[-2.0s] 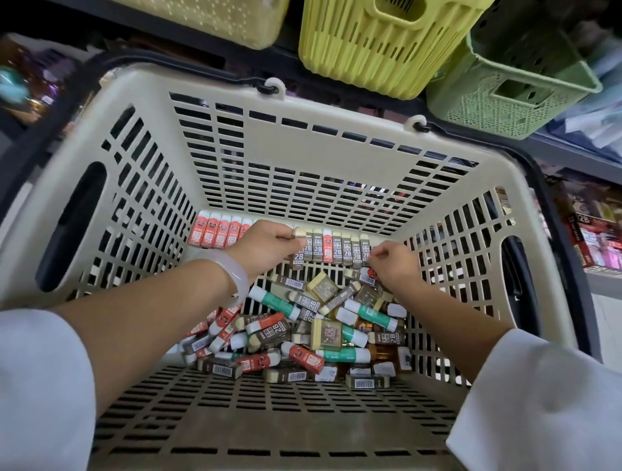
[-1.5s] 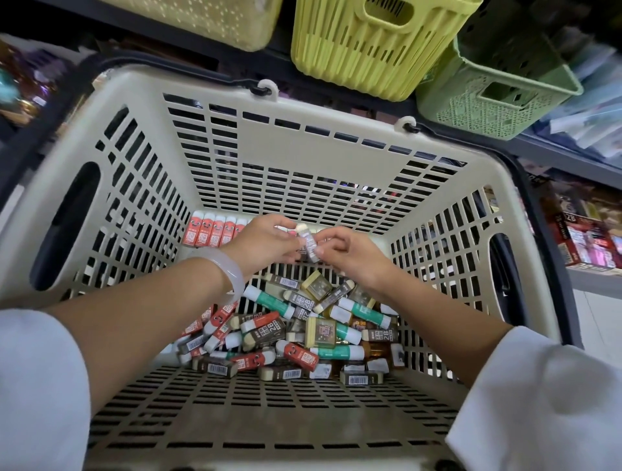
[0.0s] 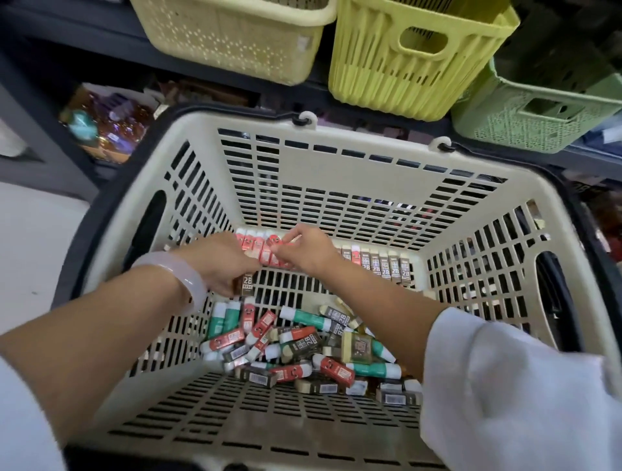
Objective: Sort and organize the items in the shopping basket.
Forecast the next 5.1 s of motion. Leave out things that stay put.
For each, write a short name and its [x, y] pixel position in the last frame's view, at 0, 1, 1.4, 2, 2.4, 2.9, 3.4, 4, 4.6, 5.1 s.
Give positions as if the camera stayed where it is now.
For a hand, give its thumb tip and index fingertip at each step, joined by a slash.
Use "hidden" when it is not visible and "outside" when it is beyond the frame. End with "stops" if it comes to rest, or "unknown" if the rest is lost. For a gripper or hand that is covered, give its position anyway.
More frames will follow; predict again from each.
dark 2B eraser: [247, 284] [229, 248] [238, 243] stops
red glue stick: [260, 327] [260, 327] [260, 327] [254, 335] [273, 255] [248, 242] stops
red glue stick: [248, 315] [248, 315] [248, 315] [237, 325] [245, 289] [247, 268] [262, 246] stops
red glue stick: [297, 333] [297, 333] [297, 333] [297, 333] [297, 333] [297, 333] [297, 333] [288, 323] [270, 245] [270, 245]
red glue stick: [224, 340] [224, 340] [224, 340] [224, 340] [224, 340] [224, 340] [213, 344] [235, 320] [248, 280] [289, 253]
left hand: [260, 269]/[253, 272] [242, 274]/[238, 272] [237, 288]/[237, 293] [237, 317]/[238, 310] [240, 283]/[235, 279] [247, 267]/[247, 270] [237, 328]/[243, 319] [248, 299]/[251, 298] [250, 275]/[242, 275] [273, 284]/[274, 284]
right hand: [269, 246]/[280, 247] [238, 242]/[237, 249] [250, 233]/[253, 237] [259, 327]/[248, 316] [278, 260]/[278, 258] [256, 252]/[246, 254] [266, 237]/[268, 241] [286, 328]/[281, 320] [277, 232]/[278, 232] [296, 235]/[306, 237]

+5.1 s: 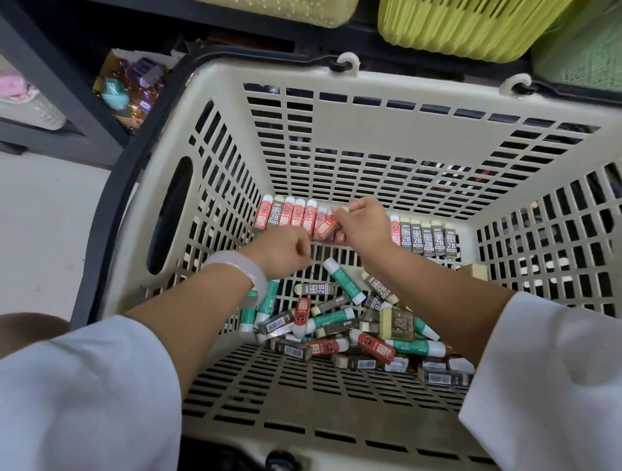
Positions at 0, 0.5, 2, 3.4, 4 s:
red glue stick: [328, 224] [319, 216] stops
dark 2B eraser: [314, 288] [319, 276] [332, 219] stops
dark 2B eraser: hidden hidden [350, 230] [341, 219] [341, 219]
dark 2B eraser: [330, 305] [330, 305] [330, 305] [351, 222] [353, 221]
red glue stick: [301, 314] [301, 314] [300, 313] [311, 244] [373, 225]
left hand: [312, 257]/[313, 257] [306, 284]/[309, 284] [314, 292]/[321, 279] [313, 227]/[301, 236] [321, 244]/[328, 251]
right hand: [335, 205]/[346, 207] [332, 221]/[325, 219] [357, 214]/[357, 210] [360, 222]/[356, 217] [374, 211]/[383, 210]

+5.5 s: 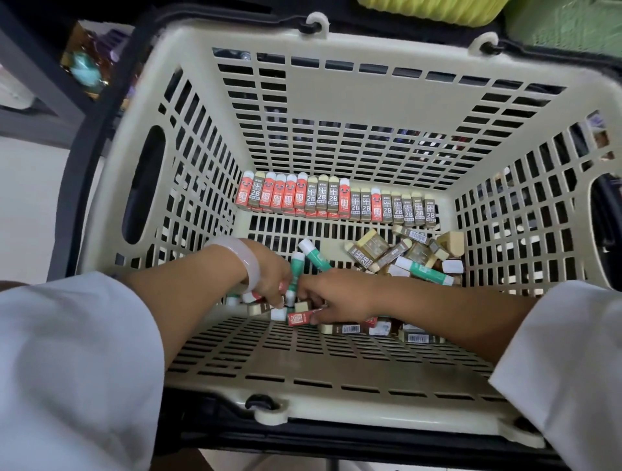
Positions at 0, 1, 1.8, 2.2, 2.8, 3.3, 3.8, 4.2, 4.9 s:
red glue stick: [301, 318] [326, 242] [362, 195] [359, 195] stops
dark 2B eraser: hidden [334, 213] [309, 204] [315, 202] [368, 194] stops
dark 2B eraser: hidden [303, 245] [286, 240] [291, 238] [310, 230] [332, 245] [379, 202] [375, 198] [378, 196]
red glue stick: [255, 295] [307, 220] [287, 210] [292, 209] [295, 207] [294, 208] [308, 198] [311, 213] [398, 199]
left hand: [282, 304]/[281, 294] [327, 231]/[330, 232] [304, 213]/[298, 212] [310, 214]/[303, 216] [307, 217]/[311, 200] [302, 213]/[296, 200] [315, 194]/[313, 205] [306, 203]/[307, 196] [331, 209]/[338, 213]
right hand: [306, 319]/[302, 299] [329, 229]/[324, 223] [373, 193]/[369, 180] [337, 200]/[329, 174] [371, 202]/[372, 207] [320, 251]/[324, 234] [384, 191]/[384, 188] [393, 191]/[383, 183] [409, 189]/[405, 185]

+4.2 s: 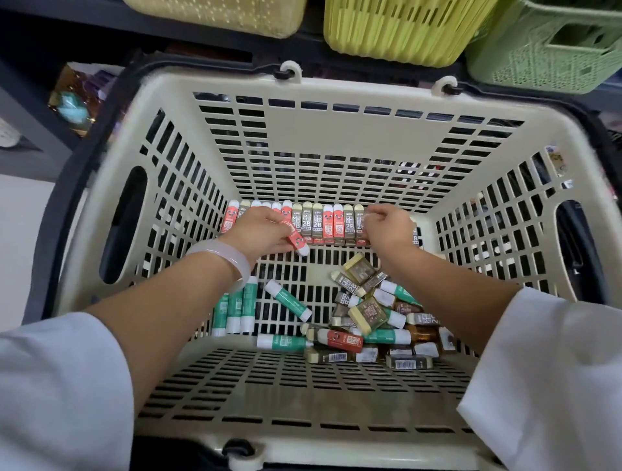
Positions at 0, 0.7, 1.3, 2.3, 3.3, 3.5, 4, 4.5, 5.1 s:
red glue stick: [296, 241] [381, 224] [372, 222] stops
dark 2B eraser: hidden hidden hidden [372, 277] [403, 231] [390, 229] [385, 226] stops
dark 2B eraser: [347, 283] [347, 283] [347, 283] [322, 276] [316, 263] [312, 256] [315, 247] [335, 239] [393, 225]
square yellow-edged eraser: [359, 269] [359, 269] [359, 269] [343, 266] stops
left hand: [291, 232]/[292, 225] [316, 237]/[322, 240] [323, 245]/[330, 249] [327, 251]/[332, 255] [326, 255]/[327, 252] [325, 247]/[321, 245] [317, 241]/[313, 237] [334, 238]/[328, 233] [308, 282]/[319, 273]
right hand: [376, 215]/[366, 208] [391, 213]/[387, 210] [390, 248]/[390, 246] [369, 287]/[361, 279] [403, 216]/[408, 220] [392, 215]/[393, 217] [383, 232]/[392, 225] [335, 223]/[333, 226] [406, 222]/[403, 207]

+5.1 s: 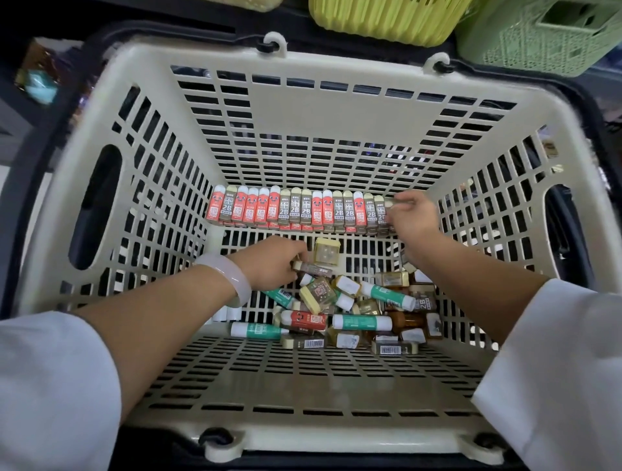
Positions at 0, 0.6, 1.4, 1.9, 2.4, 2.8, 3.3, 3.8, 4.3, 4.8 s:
dark 2B eraser: [313, 269] [309, 268] [394, 215] stops
dark 2B eraser: hidden hidden [317, 274] [316, 273] [308, 266] [404, 213] stops
dark 2B eraser: hidden hidden hidden hidden hidden hidden hidden [289, 301] [340, 222] [414, 211]
red glue stick: [304, 320] [304, 320] [304, 320] [304, 320] [304, 320] [304, 320] [304, 320] [303, 303] [285, 305] [285, 305]
green glue stick: [280, 297] [280, 297] [280, 297] [280, 297] [266, 305] [271, 290] [278, 267] stops
left hand: [295, 271]/[306, 262] [300, 248]/[307, 253] [301, 265]/[314, 265] [298, 251]/[310, 254] [282, 299]/[282, 298] [285, 310]/[289, 305] [283, 335]/[285, 322] [288, 286]/[293, 282] [306, 231]/[301, 230] [297, 235]/[302, 229]
right hand: [394, 209]/[391, 195] [309, 268]/[304, 255] [399, 211]/[398, 209] [320, 260]/[320, 256] [308, 264]/[312, 256] [401, 207]/[405, 204] [411, 223]/[401, 224] [339, 230]/[328, 233] [341, 229]/[336, 216] [426, 214]/[428, 211]

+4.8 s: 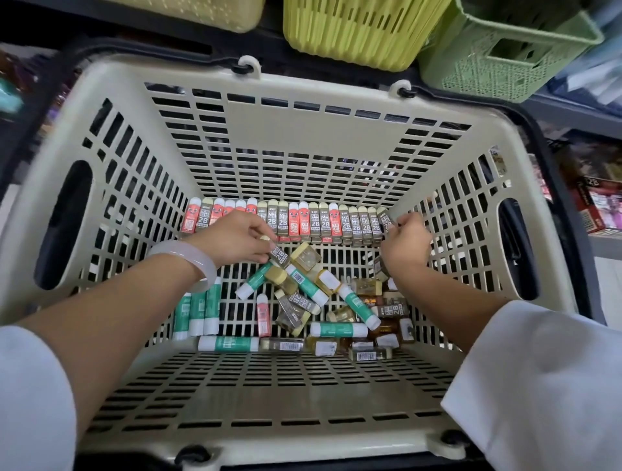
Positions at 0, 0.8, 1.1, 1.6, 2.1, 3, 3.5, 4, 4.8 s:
dark 2B eraser: [276, 253] [288, 238] [301, 233] hidden hidden hidden hidden hidden hidden
red glue stick: [263, 315] [263, 315] [263, 315] [263, 315] [263, 315] [264, 327] hidden hidden [251, 317]
dark 2B eraser: [283, 345] [283, 345] [283, 345] [283, 345] [283, 345] [283, 345] [283, 345] [272, 355] [252, 245]
left hand: [275, 246]/[280, 240] [282, 230]/[277, 219] [291, 228]/[288, 214] [278, 225]/[285, 222] [304, 294]/[319, 291] [262, 328]/[276, 326] [246, 335]/[256, 322] [244, 325]/[242, 318] [231, 215]/[233, 227]
right hand: [397, 224]/[399, 221] [344, 220]/[339, 210] [314, 237]/[309, 231] [394, 235]/[393, 228] [355, 287]/[347, 279] [306, 296]/[278, 285] [282, 338]/[266, 335] [282, 345]/[250, 335] [246, 238]/[235, 221]

